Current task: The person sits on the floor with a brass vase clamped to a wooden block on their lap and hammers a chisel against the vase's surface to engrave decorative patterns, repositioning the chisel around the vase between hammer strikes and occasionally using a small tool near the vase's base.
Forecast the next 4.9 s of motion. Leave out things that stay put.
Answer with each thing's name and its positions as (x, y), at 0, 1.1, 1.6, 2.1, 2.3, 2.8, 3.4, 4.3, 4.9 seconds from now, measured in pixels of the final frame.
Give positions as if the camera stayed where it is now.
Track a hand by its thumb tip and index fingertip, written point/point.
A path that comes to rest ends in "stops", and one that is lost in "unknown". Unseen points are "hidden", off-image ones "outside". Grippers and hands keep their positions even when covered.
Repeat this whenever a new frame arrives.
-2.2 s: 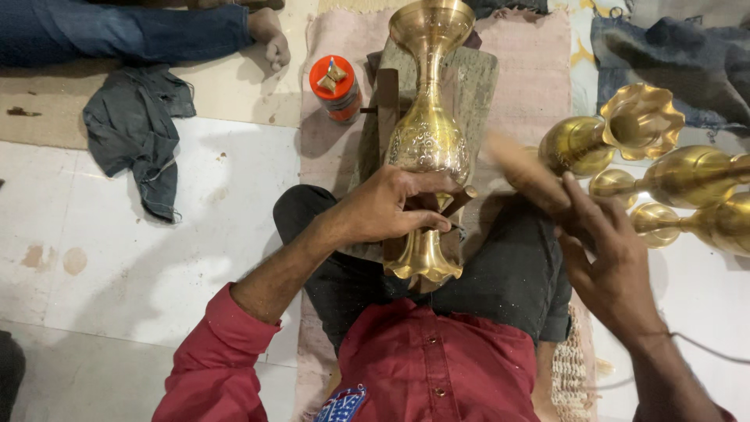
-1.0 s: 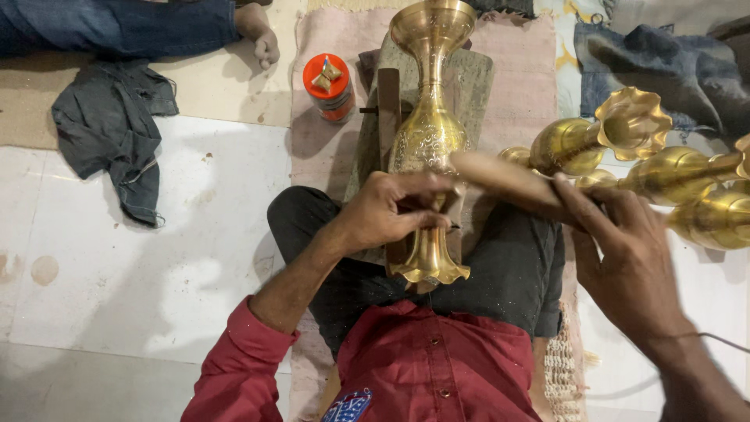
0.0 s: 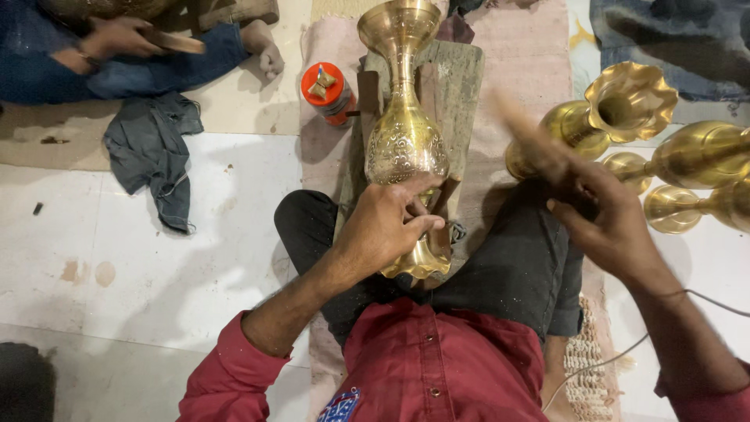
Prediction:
wooden mallet stick: (545, 155) (551, 164) (566, 162) (580, 149) (580, 168) (581, 144) (560, 156) (531, 169) (528, 169)
small engraving chisel: (438, 202) (442, 203) (444, 204) (444, 204) (443, 204) (439, 207) (436, 209) (426, 209) (409, 203)
left hand: (442, 224)/(443, 175) (439, 225)/(444, 178) (439, 227)/(445, 182) (440, 229)/(446, 182) (439, 231)/(449, 180) (436, 231)/(444, 184) (432, 230)/(441, 185) (423, 233)/(430, 183) (417, 220)/(412, 191)
right hand: (552, 208)/(553, 147) (574, 212)/(572, 165) (575, 219)/(575, 163) (589, 216)/(586, 173) (586, 220)/(585, 158) (586, 211)/(570, 167) (601, 199)/(566, 152) (601, 184)/(541, 151) (592, 214)/(553, 162)

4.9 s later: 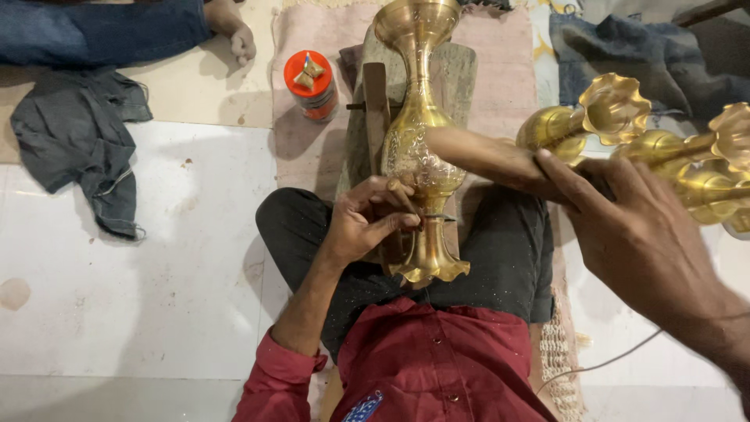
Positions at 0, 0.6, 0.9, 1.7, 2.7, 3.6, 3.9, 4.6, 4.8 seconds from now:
wooden mallet stick: (521, 168) (496, 179) (485, 175) (482, 178) (526, 157) (520, 142) (520, 133) (545, 168) (544, 137)
small engraving chisel: (405, 202) (435, 198) stops
left hand: (413, 219)/(409, 189) (437, 220)/(438, 175) (436, 220)/(434, 174) (424, 219)/(422, 178) (429, 219)/(433, 178) (425, 218)/(418, 171) (433, 217)/(429, 170) stops
right hand: (579, 210)/(548, 162) (522, 223)/(518, 174) (517, 214)/(512, 164) (518, 213)/(509, 167) (519, 215)/(521, 178) (527, 196)/(531, 140) (528, 194)/(524, 152) (535, 199)/(528, 152) (537, 201)/(537, 151)

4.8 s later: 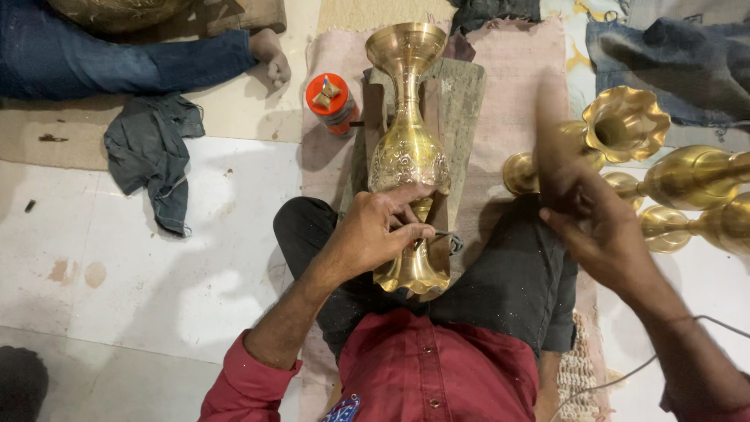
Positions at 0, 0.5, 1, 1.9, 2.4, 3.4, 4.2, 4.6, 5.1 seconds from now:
wooden mallet stick: (555, 152) (547, 188) (515, 179) (543, 185) (525, 184) (512, 164) (525, 140) (525, 149) (527, 142)
small engraving chisel: (432, 211) (435, 209) (423, 207) stops
right hand: (551, 219)/(545, 167) (554, 220)/(545, 173) (561, 215)/(539, 170) (571, 213)/(549, 165) (573, 214)/(549, 163) (559, 213)/(534, 162) (566, 196)/(523, 164) (569, 199)/(543, 137) (562, 199)/(521, 166)

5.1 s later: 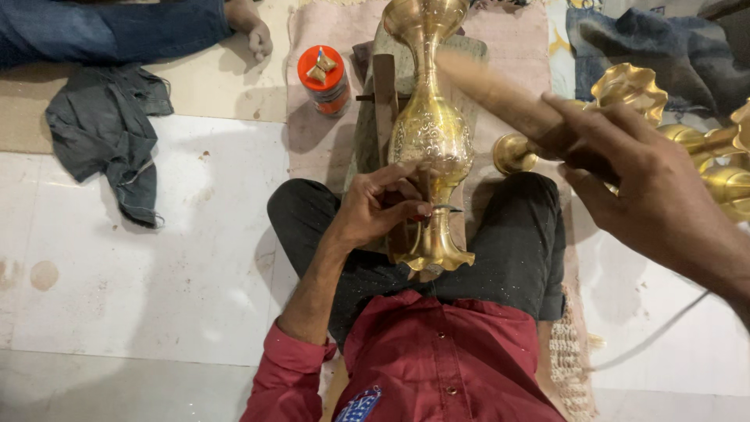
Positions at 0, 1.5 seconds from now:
wooden mallet stick: (537, 118) (527, 160)
small engraving chisel: (423, 186) (450, 182)
left hand: (423, 211)/(423, 160) (460, 202)/(454, 153)
right hand: (569, 175)/(532, 142) (568, 196)/(550, 151)

